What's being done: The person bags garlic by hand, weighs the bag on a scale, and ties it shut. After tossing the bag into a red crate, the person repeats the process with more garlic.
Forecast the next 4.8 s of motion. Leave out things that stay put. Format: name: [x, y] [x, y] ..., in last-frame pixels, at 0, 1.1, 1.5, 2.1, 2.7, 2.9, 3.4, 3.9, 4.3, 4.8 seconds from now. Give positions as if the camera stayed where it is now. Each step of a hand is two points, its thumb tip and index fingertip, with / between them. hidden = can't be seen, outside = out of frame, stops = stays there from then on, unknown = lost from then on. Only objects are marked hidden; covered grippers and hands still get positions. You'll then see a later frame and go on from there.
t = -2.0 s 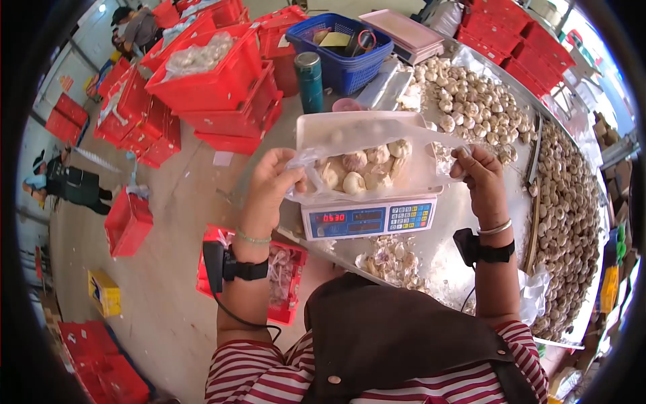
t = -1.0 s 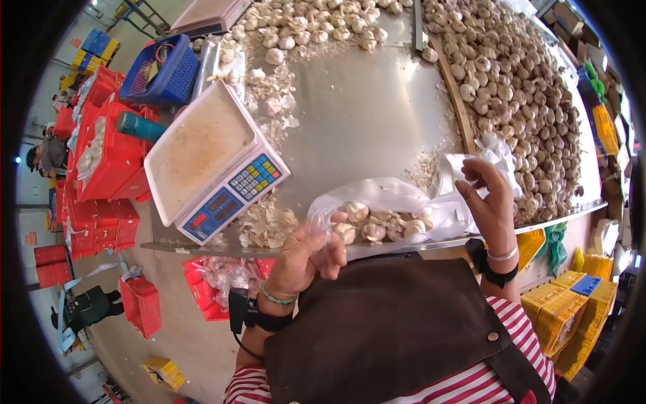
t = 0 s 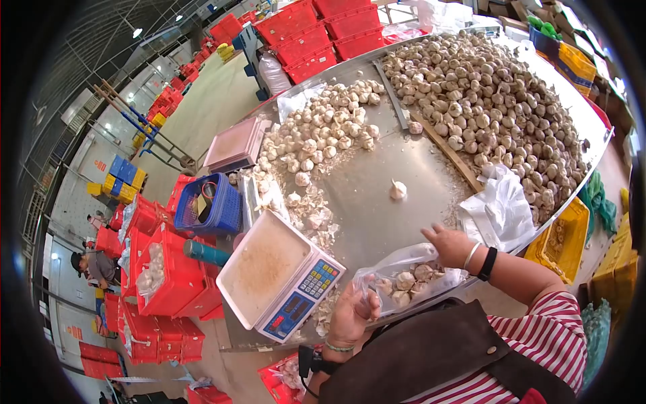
clear plastic garlic bag: [406, 281] [403, 267] [403, 259] [401, 254] [401, 261] [395, 275] [325, 373] hidden hidden hidden
left hand: [357, 290]/[371, 278] [387, 260]/[397, 259] [355, 266]/[357, 273] [347, 275]/[350, 276] [367, 263]/[373, 265] [371, 270]/[373, 273] [308, 377]/[308, 372] [337, 370]/[336, 368] [318, 235]/[312, 226] [289, 142]/[275, 143]
right hand: [436, 255]/[428, 230] [408, 263]/[394, 234] [436, 242]/[425, 224] [441, 223]/[435, 212] [444, 221]/[433, 213] [431, 217]/[420, 209] [311, 351]/[290, 324] [393, 275]/[378, 263] [461, 184]/[446, 172] [385, 93]/[385, 83]

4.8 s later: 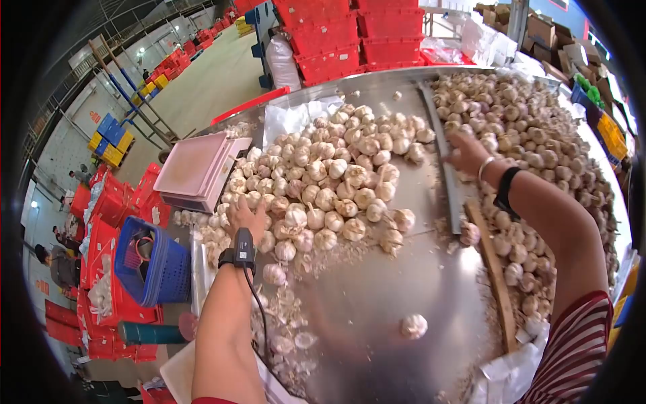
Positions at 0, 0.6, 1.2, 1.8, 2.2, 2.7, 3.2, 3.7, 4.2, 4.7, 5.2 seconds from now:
clear plastic garlic bag: hidden hidden hidden hidden hidden hidden hidden [525, 366] hidden outside outside
heap of white garlic bulbs: [328, 180] [338, 218] [381, 313] [374, 315] [403, 340] [373, 317] stops
stack of white plastic bags: [510, 376] [510, 376] [510, 376] [510, 376] [511, 375] [505, 374] [509, 375] [501, 388] [496, 367] stops
left hand: [263, 203]/[243, 196] [290, 182]/[280, 179] [356, 276]/[346, 262] [350, 313]/[335, 295] outside/[470, 403] [473, 384]/[491, 365] [499, 364]/[505, 352] [484, 337]/[482, 334] [491, 392]/[505, 372] outside outside
right hand: [445, 162]/[447, 140] [364, 165]/[367, 149] [383, 283]/[370, 251] [429, 342]/[441, 302] [496, 393]/[504, 382] [513, 379]/[513, 376] [531, 381]/[536, 363] [547, 357]/[559, 335] unknown

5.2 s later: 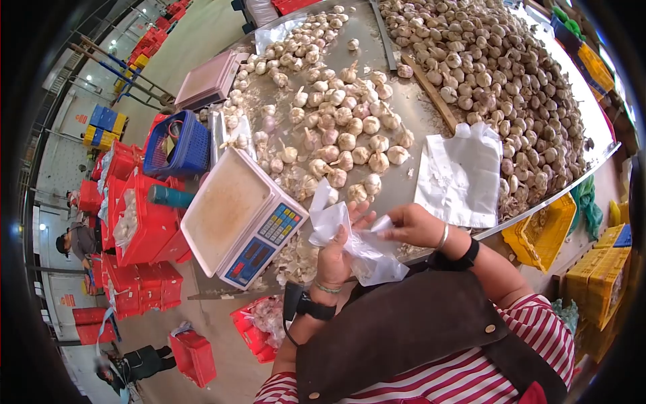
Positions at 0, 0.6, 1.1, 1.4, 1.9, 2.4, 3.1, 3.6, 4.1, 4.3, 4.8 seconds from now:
clear plastic garlic bag: [357, 242] [338, 289] [306, 276] [302, 288] [298, 277] [315, 269] [337, 247] [366, 229] [367, 230] [373, 215] [383, 148]
left hand: [339, 224]/[354, 205] [318, 259]/[323, 250] [291, 266]/[301, 263] [288, 273]/[301, 269] [282, 275]/[283, 262] [319, 276]/[313, 256] [344, 246]/[344, 236] [331, 226]/[336, 229] [321, 230]/[322, 240] [326, 220]/[324, 230] [334, 148]/[335, 155]
right hand: [385, 234]/[384, 223] [362, 285]/[336, 247] [330, 272]/[329, 267] [315, 283]/[313, 275] [320, 276]/[318, 276] [314, 291]/[327, 283] [387, 230]/[377, 226] [401, 190]/[398, 192] [409, 191]/[408, 190] [416, 173]/[417, 175] [393, 91]/[397, 91]

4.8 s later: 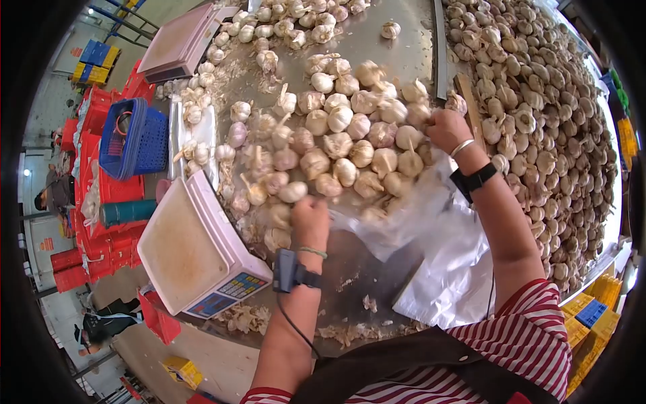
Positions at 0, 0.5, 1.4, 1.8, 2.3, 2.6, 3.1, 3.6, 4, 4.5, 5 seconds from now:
clear plastic garlic bag: [389, 217] [348, 165] [152, 332] [152, 297] [151, 294] [148, 295] [144, 319] outside [308, 396] outside [326, 350]
heap of white garlic bulbs: [348, 136] [297, 101] stops
left hand: [322, 198]/[322, 204] [252, 157]/[260, 167] [100, 320]/[104, 319] [126, 294]/[130, 294] [134, 295]/[133, 286] [135, 297]/[136, 295] [104, 324]/[111, 331] unknown
right hand: [430, 131]/[435, 130] [434, 141]/[438, 141] [201, 306]/[197, 301] [165, 269]/[162, 252] [277, 259]/[265, 238] [173, 293]/[139, 285] [218, 297]/[220, 295] outside [401, 383]/[400, 379] outside/[343, 396] [380, 340]/[368, 333]

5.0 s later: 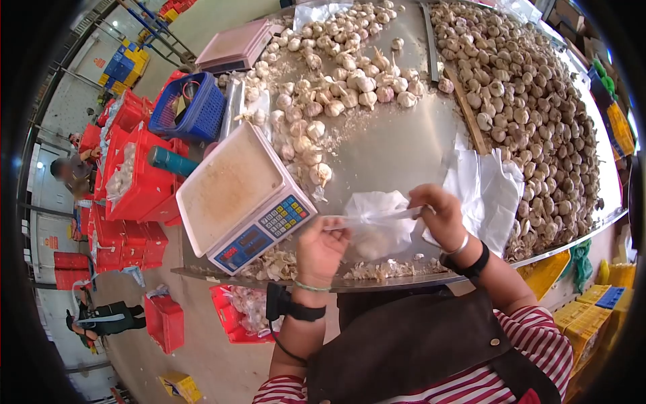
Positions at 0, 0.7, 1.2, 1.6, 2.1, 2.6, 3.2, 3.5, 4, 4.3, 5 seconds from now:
clear plastic garlic bag: [376, 224] [377, 220] [371, 221] [369, 235] [249, 323] [245, 299] hidden hidden hidden hidden hidden
clear plastic garlic bag: hidden hidden hidden hidden hidden hidden [454, 170] [458, 170] [487, 178] [480, 178] [559, 196]
left hand: [324, 216]/[333, 219] [331, 227]/[338, 226] [325, 205]/[332, 205] [348, 225]/[340, 210] [240, 330]/[241, 327] [248, 306]/[245, 307] [205, 306]/[208, 302] [344, 205]/[348, 203] [476, 187]/[470, 190] [446, 195]/[436, 165] [484, 185]/[481, 179]
right hand: [421, 210]/[411, 185] [439, 191]/[430, 157] [426, 203]/[420, 192] [356, 217]/[350, 201] [330, 169]/[327, 156] [449, 147]/[453, 138] [454, 180]/[459, 174] [469, 177]/[469, 180] [504, 189]/[502, 188] [512, 184]/[506, 186] [558, 168]/[547, 165]

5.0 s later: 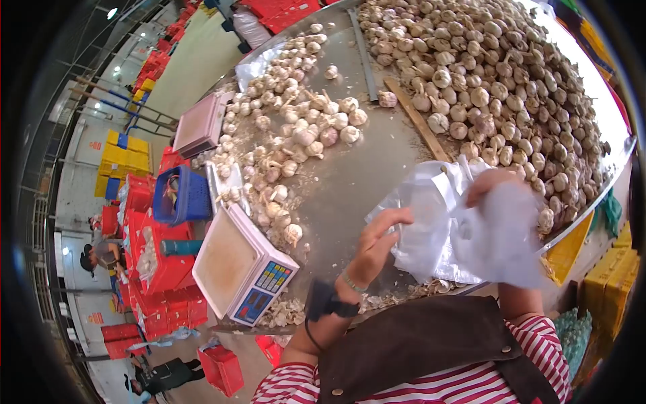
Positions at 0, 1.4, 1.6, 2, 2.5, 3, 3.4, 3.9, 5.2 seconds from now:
clear plastic garlic bag: [500, 232] [345, 251] [352, 253] [353, 255] [373, 234] [369, 222] [355, 232] [342, 282] [334, 161]
heap of white garlic bulbs: [308, 126] [308, 126] [308, 126] [308, 126] [309, 135] [316, 138] [310, 145] [310, 145] [298, 106]
left hand: [405, 235]/[411, 221] [329, 266]/[330, 265] [337, 266]/[338, 265] [288, 216]/[267, 215] [268, 168]/[253, 170] [294, 156]/[281, 155] [341, 215]/[329, 195] [308, 287]/[299, 266] [288, 148]/[289, 151]
right hand: [494, 194]/[479, 193] [364, 270]/[360, 229] [353, 263]/[348, 232] [367, 243]/[369, 243] [400, 227]/[397, 228] [380, 226]/[386, 224] [354, 238]/[358, 230] [378, 246]/[375, 243] [356, 113]/[359, 112]

